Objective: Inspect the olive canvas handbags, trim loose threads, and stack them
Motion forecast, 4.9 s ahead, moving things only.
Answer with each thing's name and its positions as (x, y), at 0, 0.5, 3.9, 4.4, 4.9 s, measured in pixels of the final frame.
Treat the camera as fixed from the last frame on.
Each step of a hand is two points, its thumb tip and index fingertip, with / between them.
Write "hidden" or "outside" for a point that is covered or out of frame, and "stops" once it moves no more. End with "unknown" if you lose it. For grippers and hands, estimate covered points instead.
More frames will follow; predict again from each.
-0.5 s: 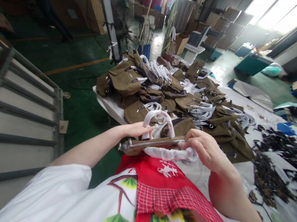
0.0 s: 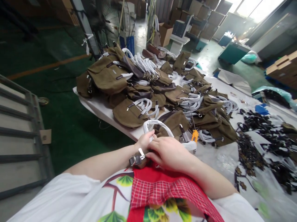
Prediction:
orange air blow gun: (195, 135) (195, 135) (192, 140) (231, 149) (223, 151)
olive canvas handbag: (151, 154) (153, 156) hidden (165, 103) (176, 124)
right hand: (149, 156)/(151, 151) (146, 160)/(145, 157) (187, 145)/(187, 150) (224, 147)/(215, 149) (216, 150)/(210, 151)

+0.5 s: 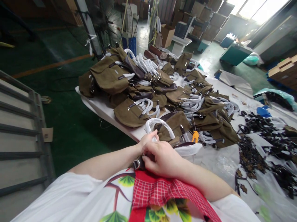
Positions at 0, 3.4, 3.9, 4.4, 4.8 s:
orange air blow gun: (195, 136) (192, 140) (231, 150) (223, 152) (197, 142)
olive canvas handbag: (153, 155) hidden (170, 102) (179, 123) (178, 127)
right hand: (146, 159)/(145, 156) (187, 145)/(187, 151) (224, 149)/(215, 150) (216, 151)/(210, 152) (200, 140)/(200, 141)

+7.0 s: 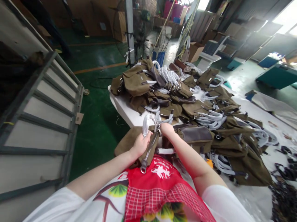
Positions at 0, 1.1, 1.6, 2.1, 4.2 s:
orange air blow gun: (209, 163) (209, 163) (212, 166) (227, 185) (219, 168)
olive canvas handbag: (139, 145) (147, 139) (137, 132) (129, 126) (208, 151)
right hand: (160, 128)/(161, 129) (146, 160)/(146, 159) (215, 160)/(216, 158) (227, 182)/(211, 184) unknown

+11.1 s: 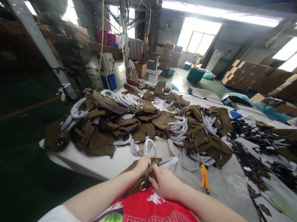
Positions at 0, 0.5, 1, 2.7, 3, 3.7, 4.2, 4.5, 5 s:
orange air blow gun: (204, 175) (204, 175) (204, 175) hidden hidden (158, 165) (181, 159) (201, 160) (184, 161)
olive canvas handbag: (142, 175) (142, 174) (141, 176) (94, 159) (103, 159) (51, 163) (108, 154) (145, 155) (148, 157)
right hand: (152, 179)/(151, 175) (151, 177)/(149, 177) (156, 167)/(156, 169) unknown

